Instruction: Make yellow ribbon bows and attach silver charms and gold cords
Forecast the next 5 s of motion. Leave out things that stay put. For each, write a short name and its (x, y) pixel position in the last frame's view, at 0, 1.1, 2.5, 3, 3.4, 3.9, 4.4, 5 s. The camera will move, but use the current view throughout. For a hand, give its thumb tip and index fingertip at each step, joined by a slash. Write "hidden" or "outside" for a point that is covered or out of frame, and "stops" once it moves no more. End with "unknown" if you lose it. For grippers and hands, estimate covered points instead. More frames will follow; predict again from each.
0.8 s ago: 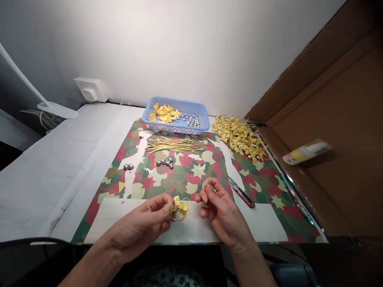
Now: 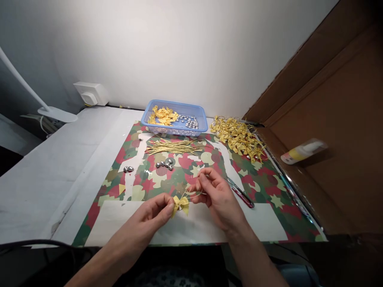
yellow bow with silver charm and gold cord loop: (180, 205) (176, 201) (190, 207) (182, 199) (179, 197) (203, 215) (197, 212) (193, 209)
red and black thread snips: (241, 192) (241, 192) (241, 192) (241, 192) (241, 192) (236, 184) (233, 224) (207, 224)
thin yellow sewing thread: (193, 194) (206, 188) (240, 224) (249, 213) (244, 210) (228, 210) (224, 206) hidden
left hand: (176, 199)/(172, 213) (175, 197)/(156, 215) (188, 207)/(189, 214) (180, 202)/(181, 206) (177, 199)/(179, 203) (199, 215)/(200, 212) (196, 214)/(193, 212) (184, 213)/(189, 208)
right hand: (200, 173)/(201, 177) (240, 166)/(239, 170) unknown

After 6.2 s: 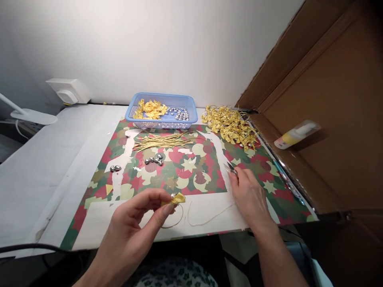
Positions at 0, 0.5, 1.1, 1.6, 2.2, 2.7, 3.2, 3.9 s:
yellow bow with silver charm and gold cord loop: (177, 200) (182, 204) (179, 201) (180, 202) (180, 202) (177, 203) (178, 199) (188, 206)
left hand: (171, 202)/(170, 202) (177, 204)/(177, 204) (174, 195)/(178, 211) (172, 194)/(173, 217) (171, 199)/(172, 216) (167, 198)/(173, 211) (175, 200)/(177, 200) (193, 203)/(195, 206)
right hand: (233, 172)/(232, 170) (189, 203)/(189, 217) (190, 198)/(188, 219) (185, 195)/(192, 225) (194, 203)/(188, 213) (186, 202)/(185, 194) (187, 202)/(185, 212) (192, 204)/(186, 200)

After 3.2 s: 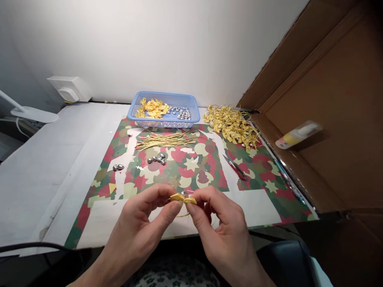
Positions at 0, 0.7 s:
yellow bow with silver charm and gold cord loop: (183, 199) (194, 205)
left hand: (180, 199)/(182, 199) (200, 202)/(201, 205)
right hand: (192, 201)/(190, 211) (198, 203)/(192, 199)

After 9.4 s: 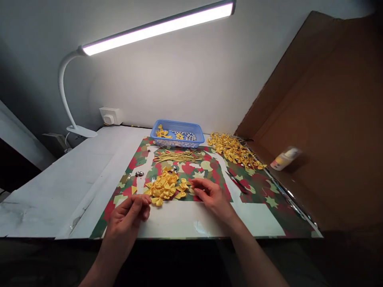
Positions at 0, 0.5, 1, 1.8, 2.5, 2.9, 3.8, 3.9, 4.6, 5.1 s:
plain yellow ribbon bow: hidden (183, 183) (200, 213) (206, 206) (194, 208) (195, 211) (195, 220) (195, 219) (196, 218) (199, 217)
left hand: (144, 196)/(147, 203) (155, 203)/(158, 209) (195, 216)/(193, 207) (201, 200)/(202, 202) (192, 201)/(189, 207) (193, 207)/(191, 199) (192, 216)/(189, 223) (196, 217)/(190, 223) (196, 216)/(191, 222) (196, 212)/(195, 215)
right hand: (196, 188)/(190, 182) (186, 181)/(186, 177) (205, 203)/(201, 211) (207, 202)/(204, 208) (197, 208)/(192, 213) (196, 206)/(194, 218) (201, 215)/(192, 215) (200, 216)/(190, 217) (194, 221)/(191, 213) (199, 219)/(195, 206)

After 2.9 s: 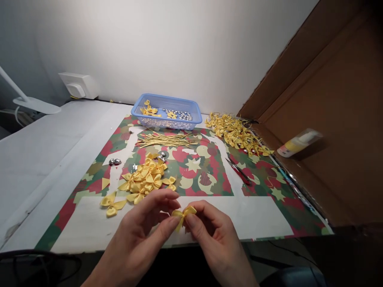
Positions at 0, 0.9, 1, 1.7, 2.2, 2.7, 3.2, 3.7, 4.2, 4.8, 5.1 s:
plain yellow ribbon bow: (183, 216) (183, 226) (183, 228) (184, 227) (189, 224) (183, 230) (183, 230) (182, 235) (183, 227) (176, 223) (181, 227)
left hand: (180, 212)/(179, 198) (179, 221)/(174, 231) (184, 224)/(176, 232) (184, 226)/(177, 232) (185, 219)/(183, 221) (176, 225)/(177, 238) (173, 228)/(174, 240) (178, 230)/(176, 240) (184, 228)/(179, 211) (181, 224)/(179, 204) (182, 223)/(176, 202)
right hand: (185, 211)/(181, 223) (191, 218)/(179, 222) (190, 221)/(176, 225) (181, 232)/(178, 220) (189, 225)/(184, 207) (197, 224)/(188, 236) (197, 224)/(191, 237) (198, 231)/(197, 241) (194, 221)/(190, 227) (181, 212)/(184, 226) (188, 218)/(188, 225)

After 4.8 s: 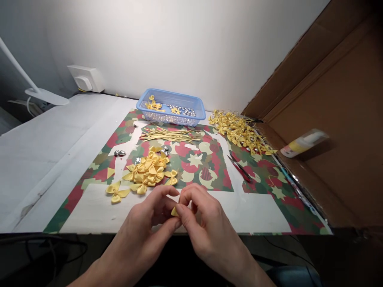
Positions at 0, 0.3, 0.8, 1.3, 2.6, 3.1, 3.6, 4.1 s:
plain yellow ribbon bow: (176, 212) (181, 215) (181, 214) (182, 205) (182, 199) (182, 202) (182, 200) (182, 204)
left hand: (181, 214)/(180, 196) (182, 213)/(177, 193) (180, 213)/(178, 198) (186, 202)/(182, 196) (184, 194)/(180, 177) (182, 200)/(181, 183) (183, 198)/(180, 186) (181, 185)/(180, 213)
right hand: (182, 203)/(184, 215) (188, 207)/(187, 215) (197, 195)/(190, 213) (182, 205)/(185, 223) (189, 188)/(191, 206) (180, 186)/(187, 205) (186, 193)/(190, 208) (185, 196)/(187, 215)

